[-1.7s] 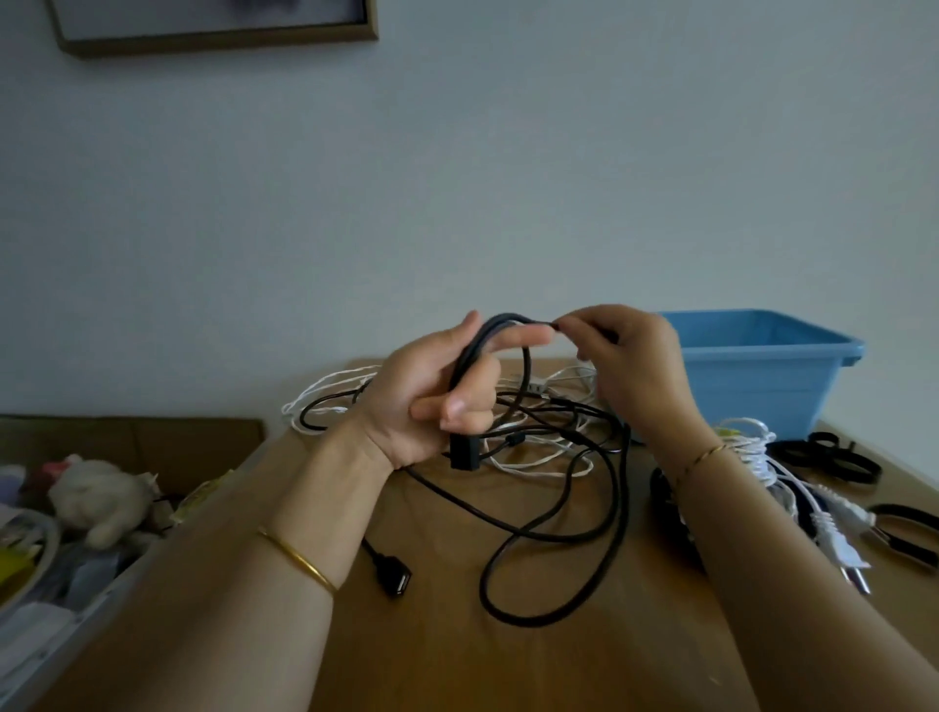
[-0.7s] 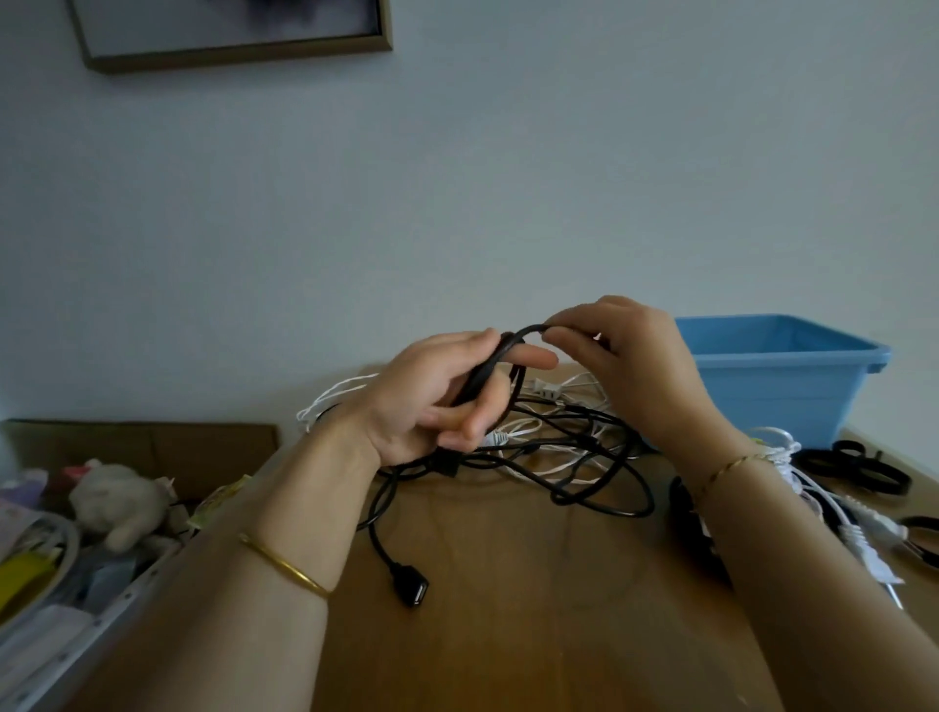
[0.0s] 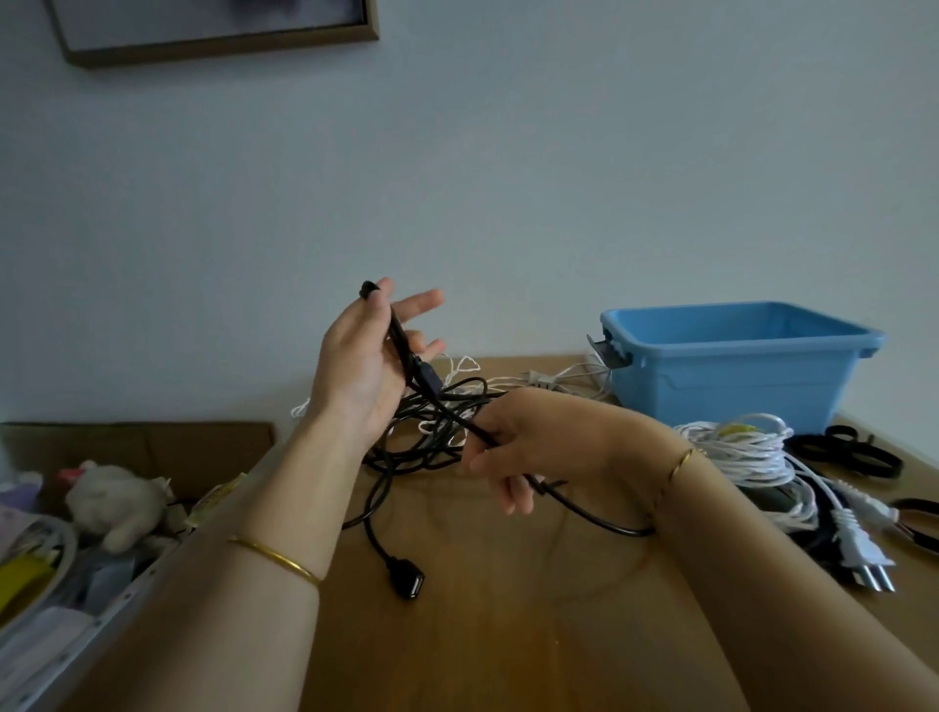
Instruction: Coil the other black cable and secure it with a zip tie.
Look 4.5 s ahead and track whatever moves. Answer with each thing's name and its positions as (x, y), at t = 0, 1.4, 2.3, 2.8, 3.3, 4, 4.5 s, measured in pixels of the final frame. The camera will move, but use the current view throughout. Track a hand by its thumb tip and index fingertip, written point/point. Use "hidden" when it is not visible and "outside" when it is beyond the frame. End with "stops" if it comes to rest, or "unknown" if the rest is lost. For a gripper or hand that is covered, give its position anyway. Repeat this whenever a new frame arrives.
long black cable: (406, 355) (438, 329) (407, 324) (467, 363) (439, 309) (456, 313) (460, 321)
left hand: (382, 291)/(406, 286) (429, 287)/(493, 291) (433, 337)/(435, 358) (504, 350)/(503, 374) (431, 253)/(454, 282) (449, 255)/(476, 283) (453, 261)/(480, 292)
right hand: (470, 461)/(478, 474) (543, 323)/(512, 358) (492, 380)/(488, 385) (514, 340)/(530, 358) (568, 382)/(550, 388) (542, 359)/(536, 349) (559, 352)/(537, 334)

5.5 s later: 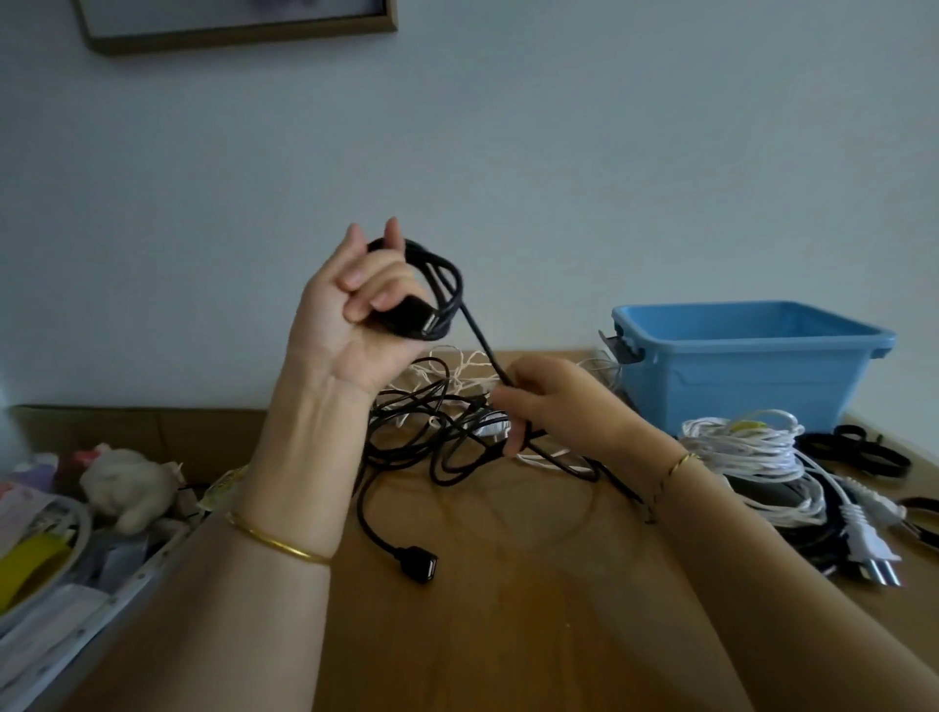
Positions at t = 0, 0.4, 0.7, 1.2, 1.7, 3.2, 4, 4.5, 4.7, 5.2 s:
long black cable: (421, 291) (420, 307) (396, 279) (474, 340) (423, 303) (409, 256) (411, 308) (412, 315) (401, 299) (392, 279)
black USB extension cable: (433, 433) (433, 433) (433, 433) (433, 433) (431, 423) (425, 437) (442, 403) (452, 432) (455, 430) (442, 435)
left hand: (378, 220)/(412, 220) (413, 263)/(422, 274) (442, 277)/(436, 274) (502, 348)/(474, 369) (398, 240)/(425, 265) (340, 199)/(373, 200) (367, 247)/(398, 259) (369, 257)/(400, 266) (349, 238)/(385, 245) (336, 208)/(377, 223)
right hand: (490, 388)/(508, 408) (478, 413)/(476, 423) (513, 383)/(504, 387) (503, 330)/(529, 327) (516, 375)/(505, 374) (442, 438)/(471, 424) (516, 345)/(496, 343) (559, 318)/(534, 323) (621, 326)/(597, 337) (584, 280)/(565, 283)

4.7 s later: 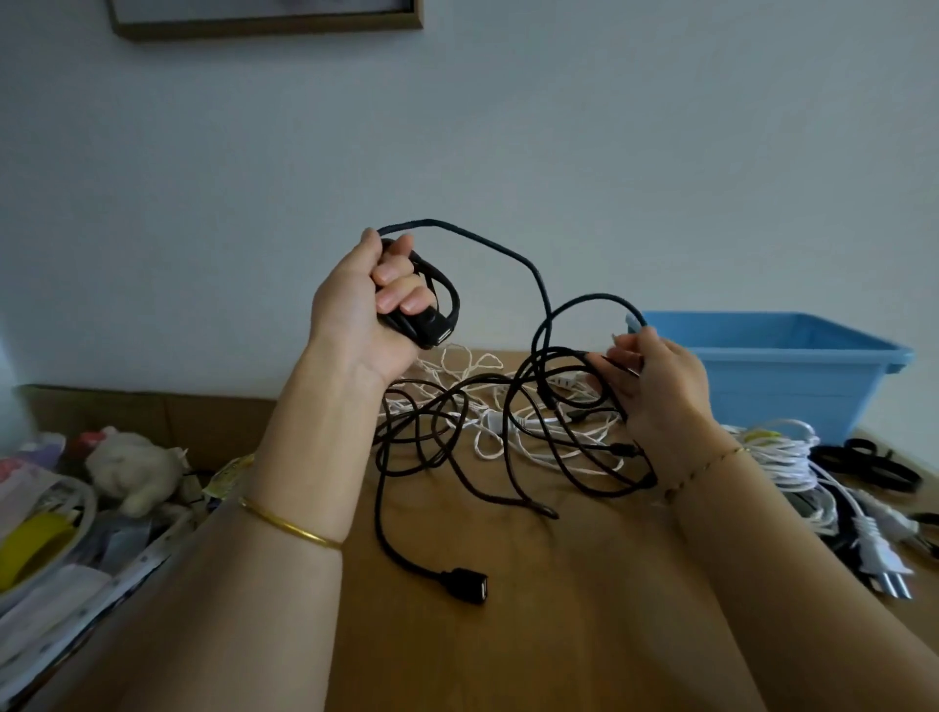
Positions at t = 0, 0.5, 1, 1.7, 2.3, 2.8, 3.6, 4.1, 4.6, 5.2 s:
long black cable: (425, 294) (420, 273) (471, 325) (434, 273) (421, 268) (495, 337) (379, 246) (449, 280) (474, 310) (346, 269)
black USB extension cable: (477, 426) (468, 429) (445, 449) (445, 449) (445, 449) (445, 449) (466, 439) (449, 456) stops
left hand: (378, 231)/(414, 239) (369, 201)/(409, 217) (466, 261)/(493, 292) (392, 226)/(438, 207) (462, 260)/(465, 286) (534, 344)/(501, 373) (394, 215)/(410, 256) (463, 257)/(460, 302) (450, 238)/(474, 270) (327, 222)/(340, 231)
right hand: (641, 330)/(616, 340) (608, 283)/(590, 285) (539, 306)/(529, 324) (490, 382)/(499, 397) (493, 419)/(497, 423) (519, 329)/(525, 327) (616, 401)/(610, 404) (524, 274)/(523, 313) (562, 312)/(550, 352) (473, 409)/(483, 426)

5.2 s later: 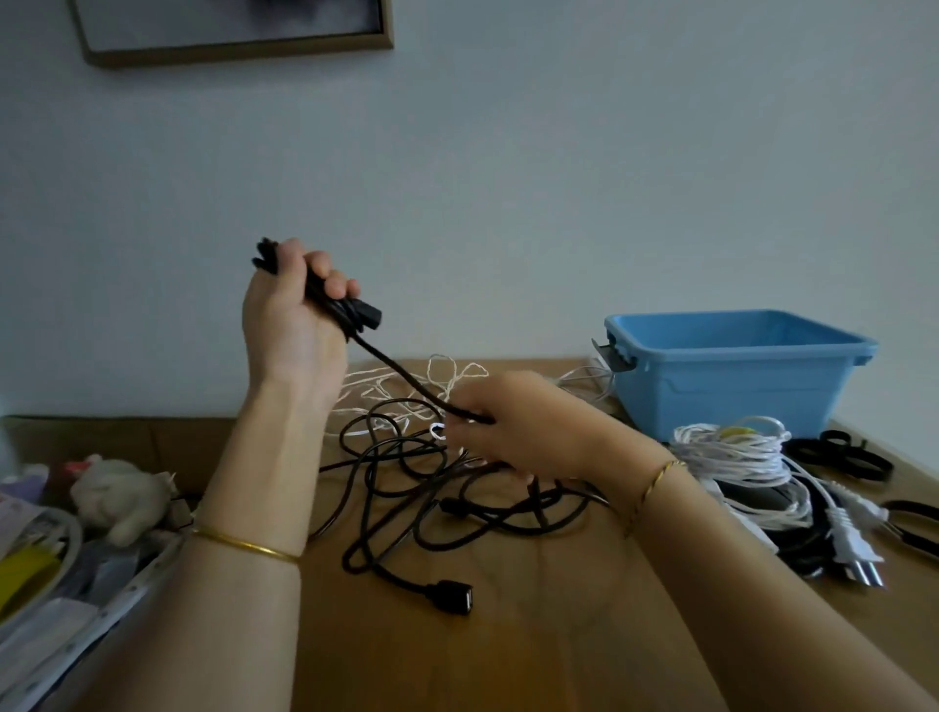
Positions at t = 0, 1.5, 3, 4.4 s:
long black cable: (320, 291) (404, 349) (449, 350) (352, 321)
left hand: (300, 244)/(313, 253) (407, 276)/(428, 317) (432, 277)/(451, 312) (385, 309)/(390, 336)
right hand: (451, 422)/(463, 438) (511, 348)/(516, 316) (502, 346)/(492, 363) (486, 312)/(492, 360)

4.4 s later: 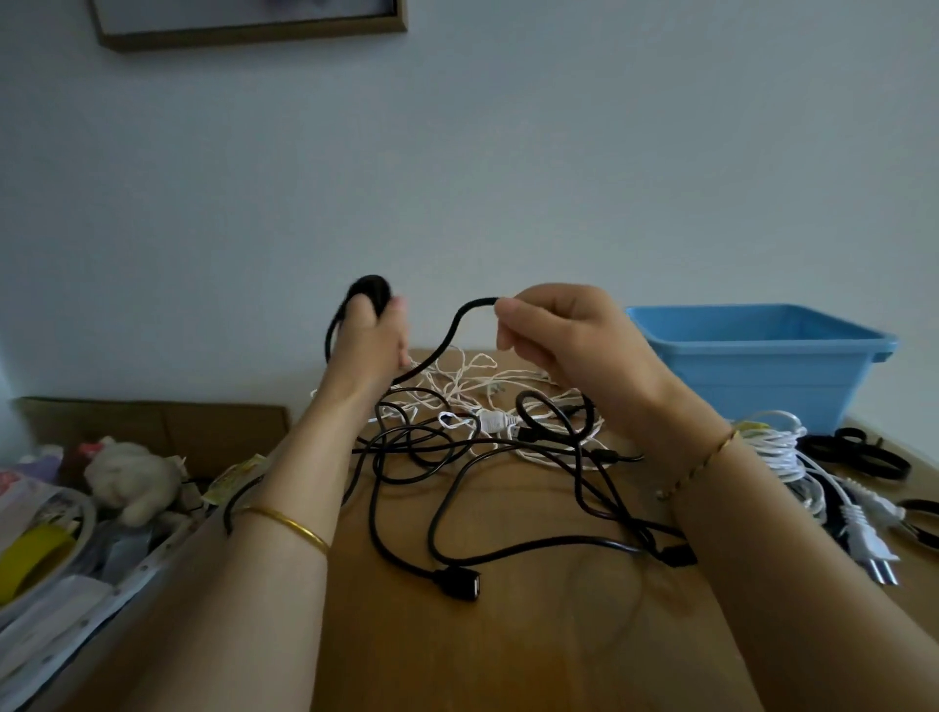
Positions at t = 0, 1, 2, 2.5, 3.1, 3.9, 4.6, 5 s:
long black cable: (362, 305) (408, 307) (462, 314) (482, 381) (460, 330) (400, 299) (401, 295) (446, 314)
left hand: (395, 295)/(400, 322) (362, 251)/(390, 259) (497, 317)/(475, 338) (520, 346)/(513, 373) (434, 249)/(470, 292) (353, 225)/(398, 256) (429, 266)/(425, 287) (497, 328)/(473, 322)
right hand: (499, 298)/(504, 347) (510, 385)/(494, 385) (501, 348)/(503, 348) (541, 320)/(539, 326) (524, 361)/(520, 369) (484, 416)/(480, 408) (490, 418)/(494, 434) (512, 373)/(496, 362)

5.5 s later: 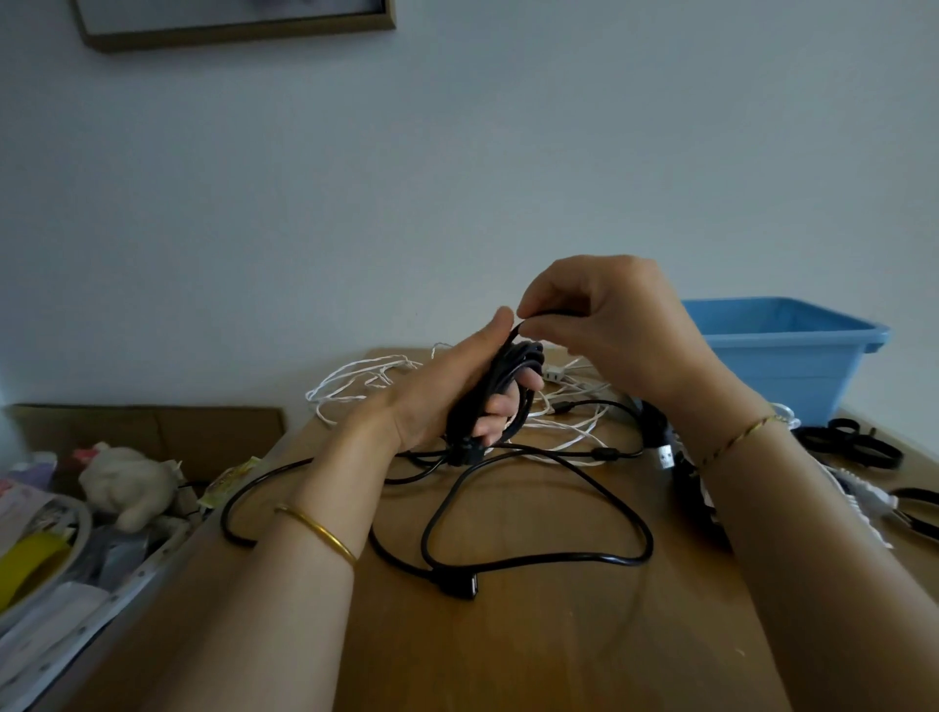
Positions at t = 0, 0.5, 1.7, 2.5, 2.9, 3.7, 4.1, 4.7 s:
long black cable: (496, 393) (508, 373) (557, 387) (690, 453) (719, 454) (772, 463) (752, 452) (560, 396)
black strap tie: (916, 512) (916, 512) (916, 512) (916, 512) (916, 512) (897, 511) outside (624, 297)
left hand: (522, 306)/(549, 387) (517, 319)/(535, 359) (552, 286)/(584, 334) (696, 334)/(693, 380) (723, 335)/(746, 357) (763, 365)/(787, 376) (736, 352)/(754, 365) (539, 317)/(549, 322)
right hand: (521, 323)/(518, 315) (551, 303)/(531, 297) (588, 318)/(566, 291) (723, 380)/(712, 372) (756, 382)/(756, 339) outside/(920, 469) outside (633, 291)/(617, 294)

